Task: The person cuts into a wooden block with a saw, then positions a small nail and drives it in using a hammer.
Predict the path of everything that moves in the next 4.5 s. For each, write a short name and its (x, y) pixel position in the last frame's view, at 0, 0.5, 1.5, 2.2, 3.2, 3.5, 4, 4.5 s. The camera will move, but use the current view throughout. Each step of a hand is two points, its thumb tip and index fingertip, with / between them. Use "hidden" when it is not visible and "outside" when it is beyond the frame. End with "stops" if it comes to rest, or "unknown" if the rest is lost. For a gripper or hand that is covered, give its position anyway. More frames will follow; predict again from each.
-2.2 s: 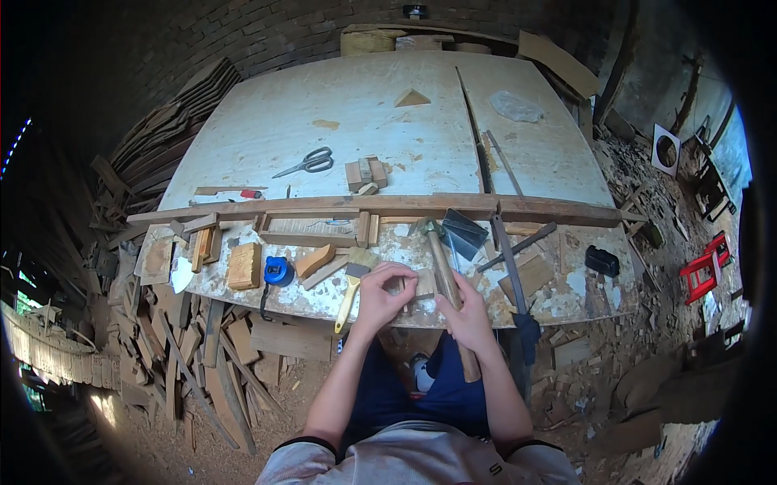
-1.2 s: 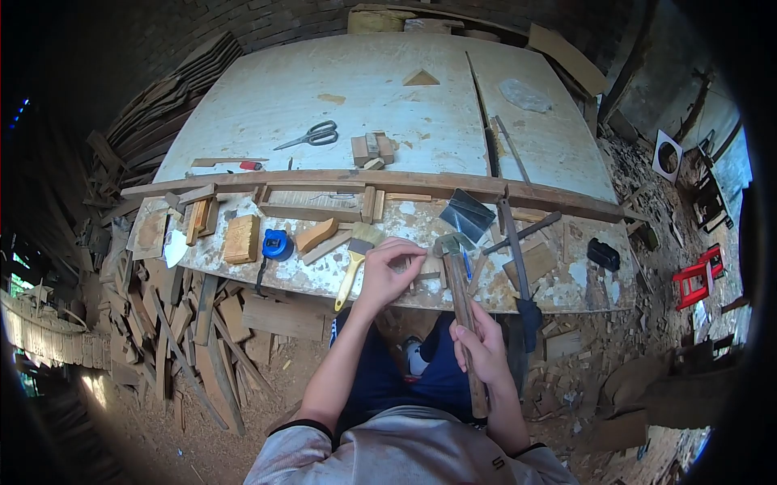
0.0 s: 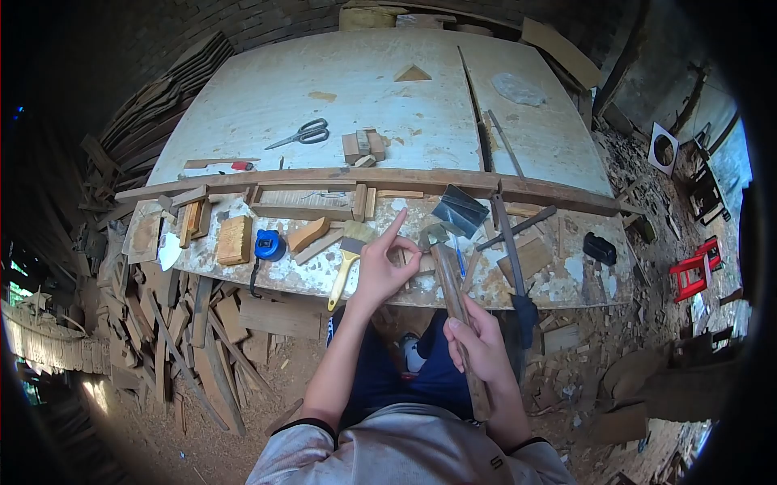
claw hammer with wooden handle: (456, 307) (453, 310) (482, 306) (480, 302) (462, 311) (471, 311) (462, 322) (460, 312)
left hand: (416, 256)/(404, 207) (415, 258)/(403, 210) (426, 281)/(390, 213) (426, 282)/(387, 214) (425, 281)/(388, 214) (422, 270)/(405, 214) (431, 272)/(418, 227) (424, 281)/(398, 220)
right hand: (449, 324)/(447, 291) (446, 327)/(444, 295) (474, 339)/(463, 294) (476, 326)/(465, 292) (460, 319)/(451, 297) (469, 322)/(461, 299) (459, 332)/(451, 313) (463, 322)/(453, 296)

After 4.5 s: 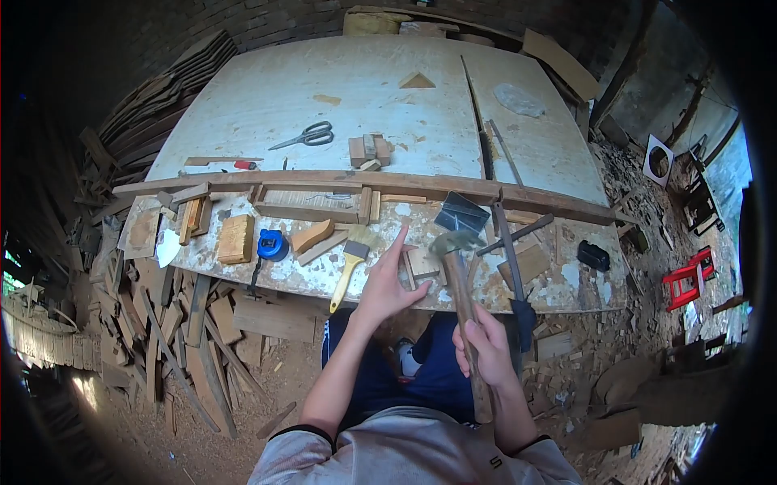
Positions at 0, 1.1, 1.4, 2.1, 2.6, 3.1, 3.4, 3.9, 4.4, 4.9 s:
claw hammer with wooden handle: (465, 313) (472, 268) (485, 269) (491, 249) (490, 249) (488, 227) (489, 228) (502, 253) (514, 253) (561, 240)
left hand: (427, 284)/(405, 223) (426, 284)/(399, 222) (426, 285)/(396, 220) (422, 282)/(405, 228) (426, 285)/(402, 225) (426, 285)/(388, 219) (422, 283)/(401, 234) (422, 283)/(419, 251) stops
right hand: (469, 322)/(457, 297) (443, 261)/(456, 251) (425, 265)/(441, 250) (432, 251)/(450, 248) (428, 255)/(448, 247) (426, 265)/(442, 254) (426, 265)/(444, 254) (447, 258)/(467, 253) (491, 240)/(494, 235) (591, 215)/(572, 199)

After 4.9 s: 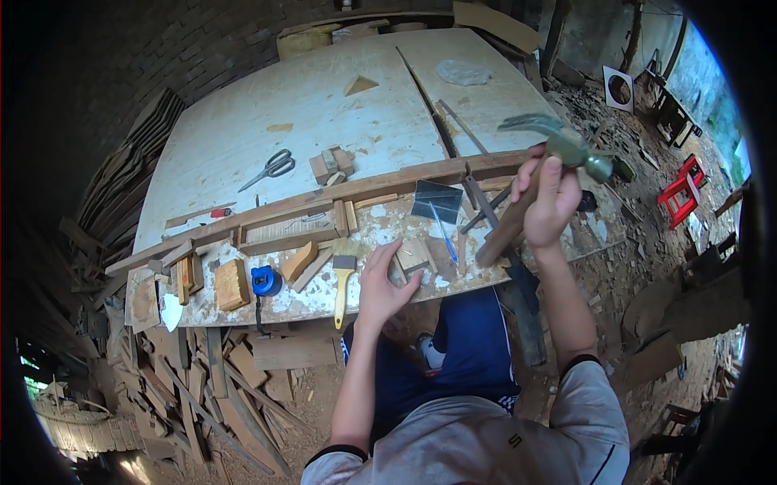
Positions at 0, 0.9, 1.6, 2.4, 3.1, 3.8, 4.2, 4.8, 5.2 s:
claw hammer with wooden handle: (531, 194) (531, 216) (528, 219) (476, 228) stops
left hand: (419, 274)/(401, 241) (417, 273)/(400, 241) (418, 272)/(399, 240) (406, 249)/(395, 252) (409, 243)/(400, 241) (409, 243)/(402, 243) (404, 248)/(403, 245) (412, 250)/(413, 244) (413, 252)/(413, 245)
right hand: (552, 160)/(530, 150) (508, 197)/(512, 198) (501, 227)/(490, 226) (467, 239)/(463, 254) stops

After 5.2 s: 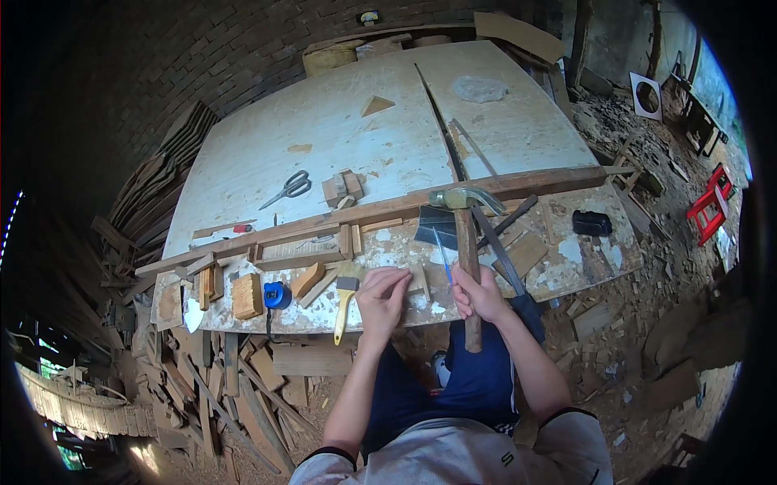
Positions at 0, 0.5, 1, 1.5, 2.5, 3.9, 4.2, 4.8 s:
claw hammer with wooden handle: (469, 258) (468, 258) (468, 257) (466, 258) (449, 317) (454, 321) (451, 314) (458, 302)
left hand: (406, 279)/(405, 272) (408, 278)/(409, 270) (408, 279)/(410, 271) (410, 279)/(411, 271) (407, 279)/(383, 254) (408, 281)/(384, 255) (417, 285)/(380, 252) (422, 292)/(365, 253)
right hand: (455, 269)/(454, 283) (455, 268)/(456, 284) (455, 268)/(455, 283) (455, 268)/(454, 283) (449, 326)/(435, 315) (454, 328)/(437, 314) (452, 323)/(436, 306) (464, 338)/(443, 312)

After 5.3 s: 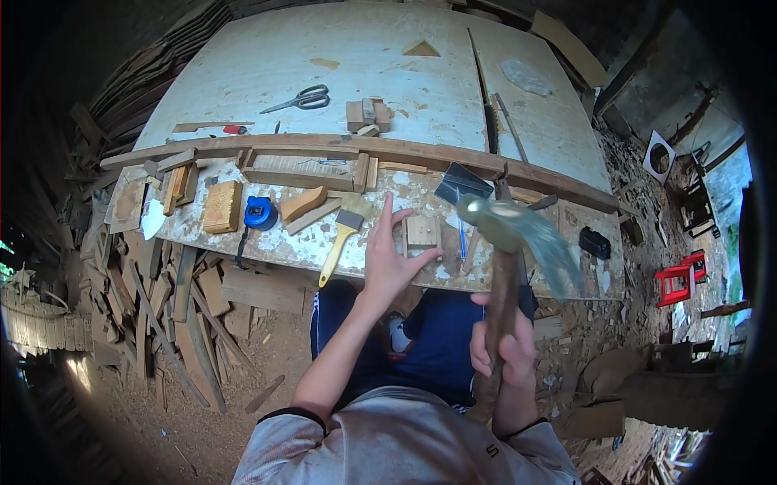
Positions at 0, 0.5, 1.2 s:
claw hammer with wooden handle: (504, 291) (467, 293) (521, 306)
right hand: (499, 326)/(469, 290) (481, 304)/(456, 283) (513, 316)/(491, 292)

